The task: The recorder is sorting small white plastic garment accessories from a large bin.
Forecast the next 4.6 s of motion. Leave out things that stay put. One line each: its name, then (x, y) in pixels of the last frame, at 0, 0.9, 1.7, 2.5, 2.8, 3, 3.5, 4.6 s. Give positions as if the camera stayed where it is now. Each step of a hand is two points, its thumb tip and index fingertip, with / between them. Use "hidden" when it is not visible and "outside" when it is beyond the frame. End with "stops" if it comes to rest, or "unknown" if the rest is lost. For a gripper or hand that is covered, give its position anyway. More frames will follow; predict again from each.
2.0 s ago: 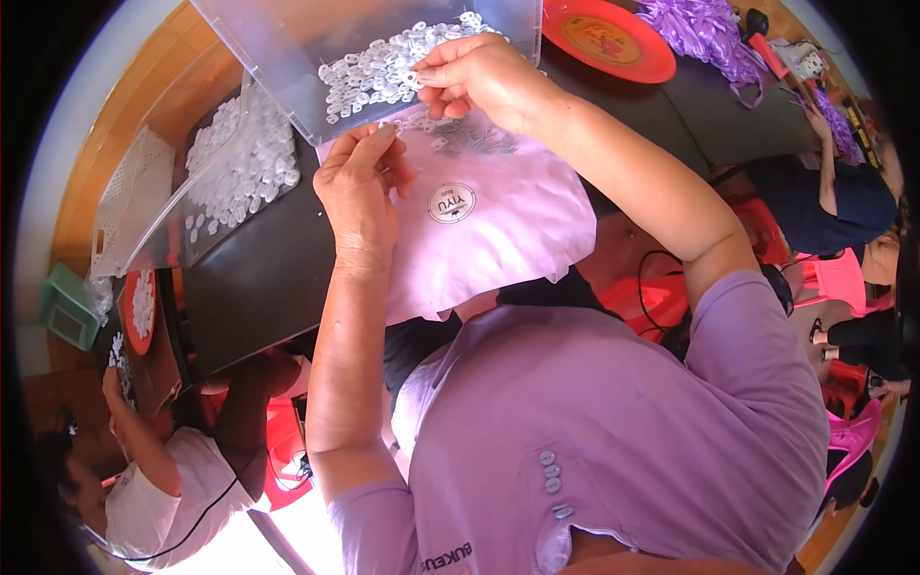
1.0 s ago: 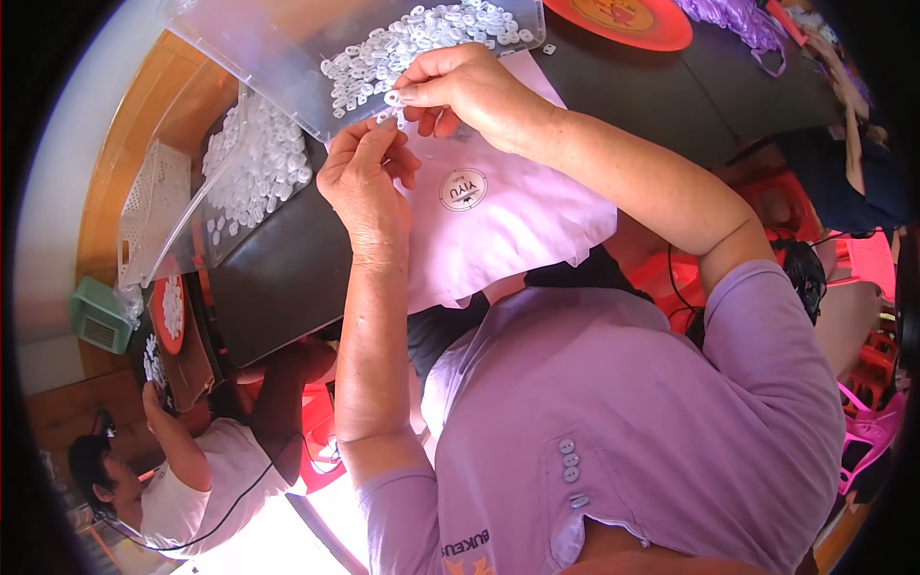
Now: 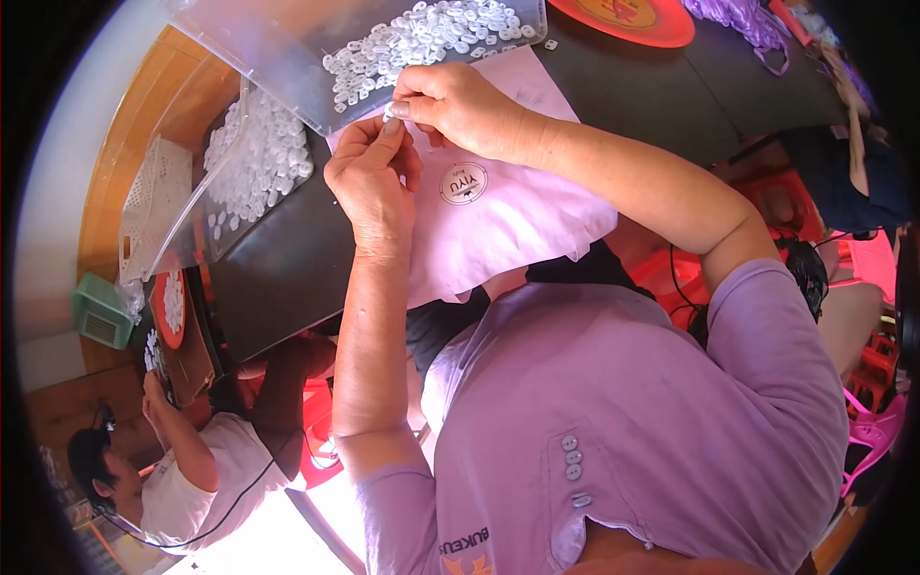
white oval plastic cap: (390, 111) (570, 62) (557, 64) (446, 129) (231, 131) (135, 157) hidden hidden
small white plastic piece: (551, 45) (551, 45) (551, 45) (551, 45) (551, 45) (551, 45) (551, 45) (560, 67)
left hand: (390, 118)/(397, 123) (406, 118)/(407, 120) (433, 120)/(432, 115) (468, 138)/(444, 124) (256, 132)/(234, 138) (156, 144)/(135, 155) (438, 152)/(431, 142) (459, 149)/(456, 146)
right hand: (394, 107)/(405, 118) (575, 63)/(590, 60) (557, 68)/(576, 65) (452, 121)/(467, 139) (528, 45)/(538, 44) (564, 46)/(564, 44) (563, 66)/(560, 56) (559, 66)/(560, 57)

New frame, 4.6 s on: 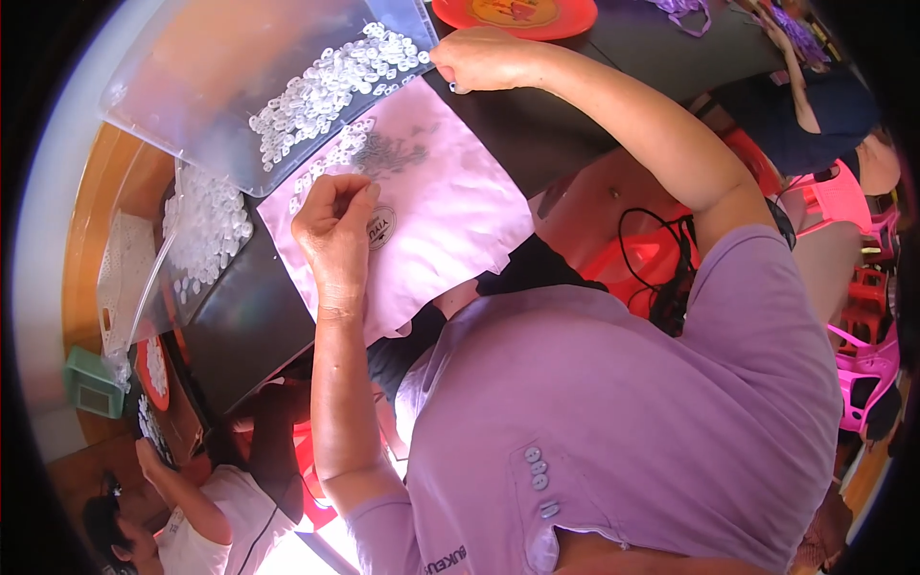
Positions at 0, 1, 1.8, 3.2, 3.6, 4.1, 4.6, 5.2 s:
small white plastic piece: (454, 88) (310, 186) (309, 182) (312, 184) (304, 183) (298, 190) stops
left hand: (372, 189)/(369, 186) (311, 177)/(328, 175) (308, 179)/(315, 185) (321, 181)/(322, 183) stops
right hand: (466, 83)/(464, 74) (337, 176)/(332, 163) (431, 147)/(426, 142) (413, 127)/(411, 127) (385, 130)/(386, 124) (337, 160)/(331, 158) stops

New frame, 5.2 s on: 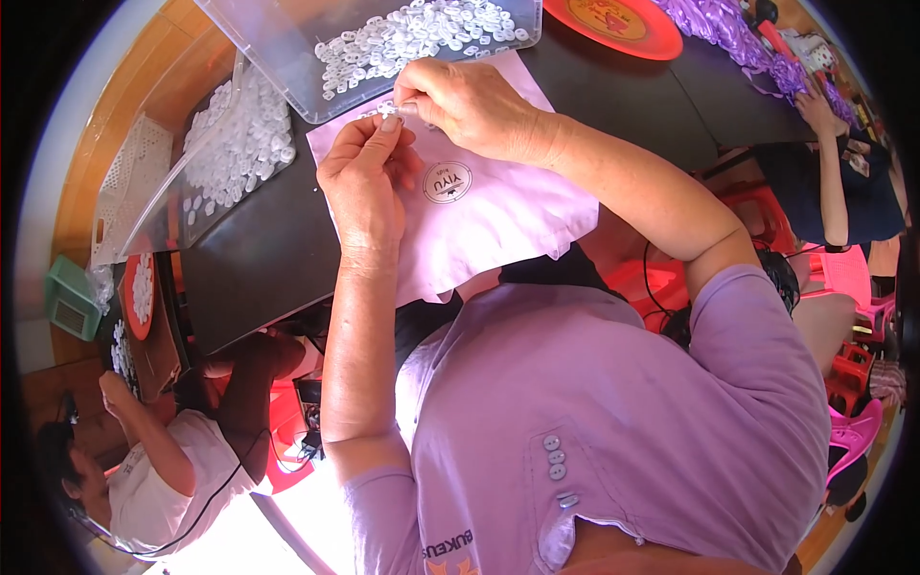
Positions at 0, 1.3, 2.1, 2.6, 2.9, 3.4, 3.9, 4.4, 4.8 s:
right hand: (413, 103)/(411, 97) (422, 111)/(418, 104) (403, 113)/(411, 110) (404, 105)/(414, 102) (409, 110)/(410, 102) (417, 80)/(423, 80) (443, 47)/(432, 38) (424, 38)/(404, 40) (417, 42)/(414, 42)

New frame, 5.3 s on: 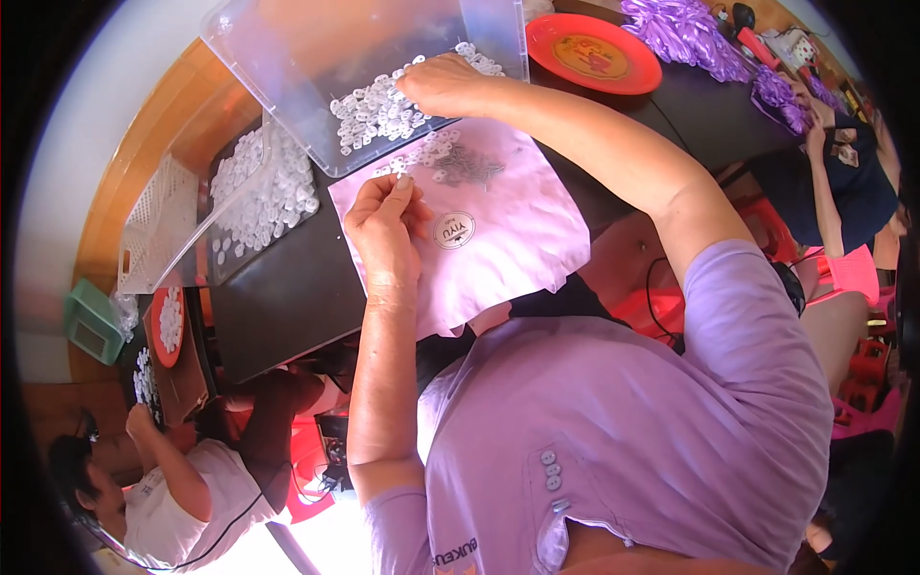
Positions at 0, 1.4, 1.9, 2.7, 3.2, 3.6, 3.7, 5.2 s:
white oval plastic cap: hidden hidden hidden (399, 160) (398, 164) (399, 165) (398, 167) (543, 118)
right hand: (427, 98)/(424, 96) (421, 101)/(413, 97) (419, 101)/(414, 99) (406, 159)/(414, 162) (408, 170)/(418, 171) (401, 168)/(414, 176) (399, 169)/(412, 177) (548, 118)/(556, 115)

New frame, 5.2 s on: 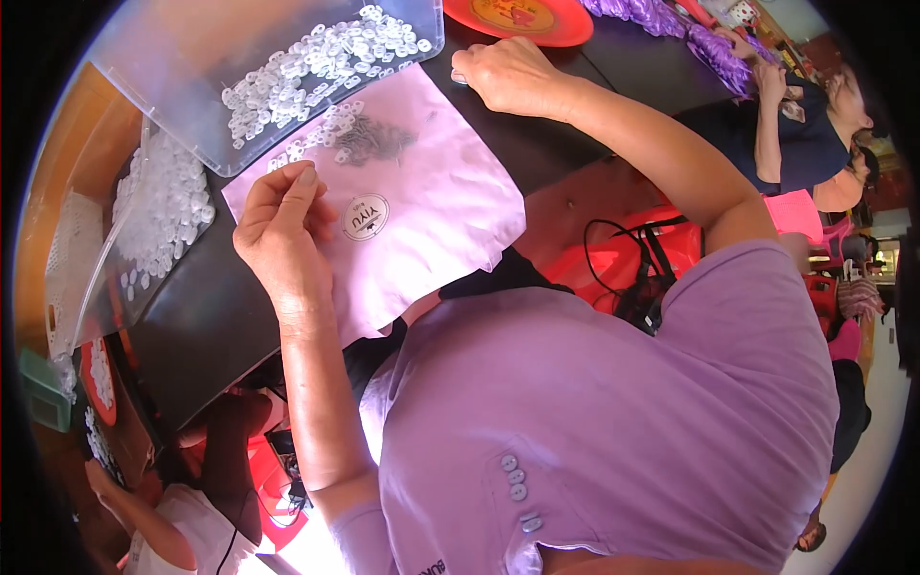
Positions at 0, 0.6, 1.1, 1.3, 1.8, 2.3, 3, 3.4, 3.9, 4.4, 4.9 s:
white oval plastic cap: (459, 78) (448, 78) (336, 155) (330, 158) (318, 163) (101, 156) hidden hidden hidden hidden hidden
left hand: (305, 174)/(305, 167) (317, 170)/(316, 163) (352, 172)/(330, 149) (350, 169)/(325, 153) (343, 168)/(310, 161) (114, 148)/(98, 164) (307, 214)/(288, 186) (347, 173)/(338, 161) (384, 153)/(381, 154) (333, 144)/(340, 149) (306, 160)/(326, 154)
right hand: (464, 77)/(474, 73) (453, 81)/(469, 77) (334, 151)/(353, 162) (329, 150)/(346, 164) (319, 156)/(341, 167) (329, 126)/(343, 123) (402, 110)/(375, 106) (402, 93)/(407, 90) (399, 97)/(391, 93) (402, 85)/(386, 79) (329, 151)/(327, 144)

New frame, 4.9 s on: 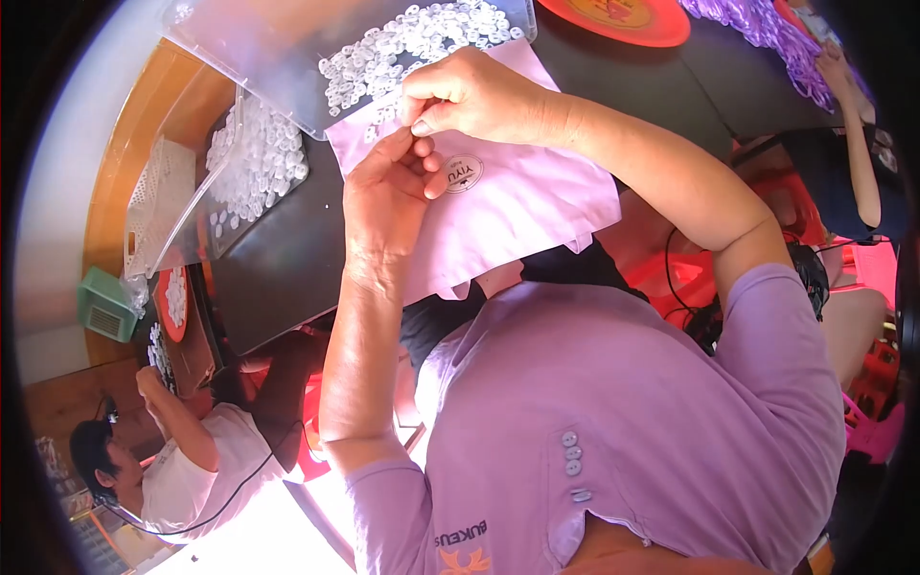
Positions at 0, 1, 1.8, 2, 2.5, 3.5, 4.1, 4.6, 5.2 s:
small white plastic insert: hidden (376, 134) hidden hidden hidden (405, 118) (395, 121) (399, 119) (405, 129)
left hand: (398, 135)/(418, 131) (381, 138)/(362, 141) (396, 131)/(382, 129) (397, 130)/(383, 129) (449, 133)/(435, 128) (412, 127)/(409, 129) (387, 132)/(392, 130) (394, 129)/(400, 131) (401, 132)/(407, 138)
right hand: (419, 129)/(418, 122) (422, 144)/(425, 138) (448, 149)/(440, 144) (447, 148)/(440, 144) (437, 111)/(431, 110) (419, 112)/(417, 108) (415, 104)/(414, 97) (418, 113)/(419, 104) (424, 120)/(420, 115)

